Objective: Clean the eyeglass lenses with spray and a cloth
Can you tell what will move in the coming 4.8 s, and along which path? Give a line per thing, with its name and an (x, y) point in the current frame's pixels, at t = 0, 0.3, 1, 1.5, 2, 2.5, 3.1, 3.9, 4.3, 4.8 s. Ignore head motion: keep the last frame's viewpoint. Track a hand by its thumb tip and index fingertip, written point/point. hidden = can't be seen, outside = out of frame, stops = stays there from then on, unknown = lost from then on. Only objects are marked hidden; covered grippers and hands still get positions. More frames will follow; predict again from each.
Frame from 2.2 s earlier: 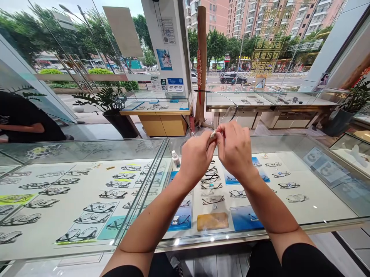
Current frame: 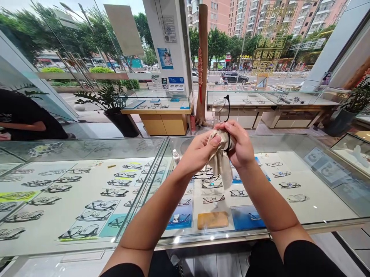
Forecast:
black half-rim eyeglasses: (222, 125) (223, 124) (222, 124) (220, 128) (227, 123) (213, 135) stops
beige cleaning cloth: (221, 155) (219, 153) (218, 154) (212, 162) (210, 155) (201, 139) (203, 142) stops
left hand: (227, 137)/(226, 143) (233, 146)/(227, 142) (234, 141)/(227, 134) (220, 133)/(221, 132) (210, 125)/(210, 142) (194, 115)/(205, 125) (209, 130)/(208, 132) (216, 133)/(208, 129) stops
right hand: (224, 122)/(223, 130) (226, 121)/(225, 128) (224, 123)/(221, 128) (217, 127)/(219, 136) (228, 121)/(228, 128) (211, 134)/(213, 142) (212, 136)/(214, 143) stops

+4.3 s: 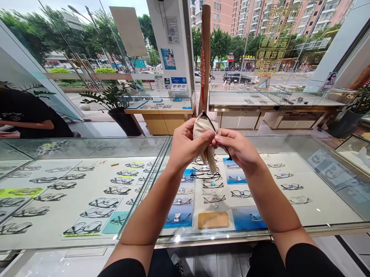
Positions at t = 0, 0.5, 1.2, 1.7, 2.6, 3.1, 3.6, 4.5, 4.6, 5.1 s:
black half-rim eyeglasses: (214, 134) (214, 135) (212, 136) (211, 136) (214, 138) (215, 138) (211, 138) (221, 126) stops
beige cleaning cloth: (205, 141) (205, 142) (203, 143) (202, 142) (204, 145) (203, 146) (204, 144) (216, 156) (218, 156) (214, 158)
left hand: (218, 131)/(209, 130) (219, 131)/(209, 131) (216, 127)/(207, 131) (217, 127)/(206, 131) (218, 132)/(209, 132) (208, 129)/(208, 135) (201, 117)/(204, 134) (228, 142)/(221, 146) (231, 144)/(225, 141) (220, 129)/(223, 141)
right hand: (213, 136)/(215, 144) (213, 137)/(215, 145) (211, 139)/(214, 147) (211, 138)/(214, 146) (212, 139)/(211, 145) (212, 136)/(214, 144) (208, 139)/(209, 147) (222, 123)/(222, 130) stops

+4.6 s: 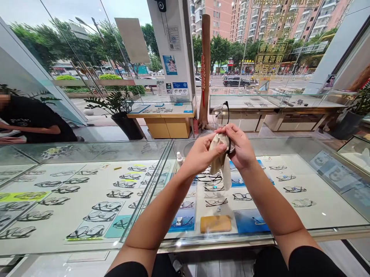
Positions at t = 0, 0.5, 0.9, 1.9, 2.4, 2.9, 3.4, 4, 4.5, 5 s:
black half-rim eyeglasses: (223, 129) (224, 129) (232, 130) (214, 140) (214, 138) (225, 134) (221, 140) (214, 123) (211, 122) (210, 122)
beige cleaning cloth: (220, 158) (216, 160) (203, 151) (205, 143) (207, 142) (189, 149) (183, 143) (174, 135) stops
left hand: (232, 146)/(227, 144) (221, 132)/(225, 143) (204, 122)/(207, 132) (213, 133)/(211, 124) (206, 122)/(211, 124) (189, 120)/(190, 118) (220, 152)/(212, 119) (207, 132)/(187, 110) (204, 129)/(188, 114) (202, 129)/(187, 117)
right hand: (225, 125)/(224, 133) (225, 126)/(223, 133) (233, 126)/(233, 134) (211, 142)/(216, 150) (211, 139)/(214, 147) (225, 129)/(226, 139) (224, 138)/(229, 148) (232, 138)/(238, 116) (227, 132)/(235, 114) (227, 130)/(233, 114)

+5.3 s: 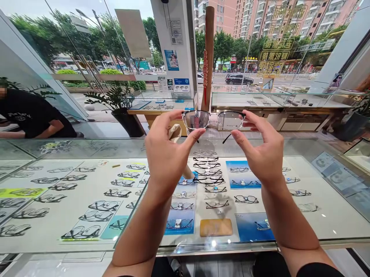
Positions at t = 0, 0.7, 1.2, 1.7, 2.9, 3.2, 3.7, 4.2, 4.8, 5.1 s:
left hand: (204, 128)/(187, 113) (205, 127)/(189, 114) (205, 129)/(189, 117) (213, 131)/(189, 120) (202, 130)/(188, 117) (201, 130)/(188, 116) (203, 127)/(187, 113) (208, 125)/(192, 107) (205, 126)/(186, 104) (204, 125)/(186, 105)
right hand: (232, 132)/(240, 110) (234, 131)/(242, 107) (234, 131)/(241, 110) (231, 132)/(239, 113) (232, 135)/(242, 117) (230, 136)/(241, 119) (234, 132)/(241, 114) (235, 132)/(246, 109) (239, 130)/(246, 103) (238, 130)/(246, 103)

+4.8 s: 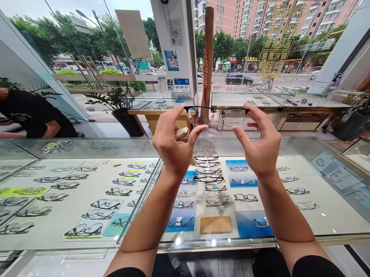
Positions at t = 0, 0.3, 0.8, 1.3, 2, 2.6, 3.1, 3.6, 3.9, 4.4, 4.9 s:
beige cleaning cloth: (182, 134) (183, 134) (183, 133) (184, 133) (186, 135) (185, 134) (184, 133) (186, 136) (187, 137) (189, 137) (191, 137)
left hand: (204, 125)/(187, 104) (203, 124)/(186, 105) (207, 125)/(191, 105) (204, 126)/(189, 107) (209, 125)/(192, 110) (209, 125)/(187, 104) (208, 123)/(182, 104) (210, 126)/(184, 105) (211, 126)/(186, 106) (214, 128)/(190, 108) (216, 128)/(194, 107)
right hand: (237, 129)/(244, 102) (236, 129)/(243, 102) (234, 128)/(242, 105) (232, 128)/(238, 107) (234, 128)/(243, 105) (233, 128)/(243, 103) (233, 129)/(244, 102) (253, 118)/(246, 110) (254, 118)/(247, 113) (257, 119)/(250, 111) (255, 119)/(251, 113)

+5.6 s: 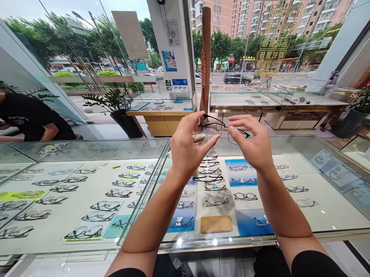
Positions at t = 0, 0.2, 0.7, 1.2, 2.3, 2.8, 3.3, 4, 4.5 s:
black half-rim eyeglasses: (225, 129) (226, 130) (224, 132) (224, 135) (205, 146) (210, 174) hidden hidden hidden
beige cleaning cloth: (198, 138) (199, 139) (197, 146) (196, 148) (192, 192) (182, 197) (190, 195) hidden hidden
left hand: (219, 135)/(205, 113) (219, 137)/(207, 114) (222, 140)/(207, 116) (224, 144)/(208, 116) (214, 153)/(208, 155) (203, 179)/(202, 180) (207, 186)/(205, 186) (205, 176)/(204, 175) (207, 175)/(207, 175)
right hand: (229, 127)/(227, 129) (227, 130)/(227, 133) (225, 133)/(226, 138) (225, 135)/(223, 139) (209, 158)/(206, 156) (236, 154)/(248, 160) (240, 156)/(250, 162) stops

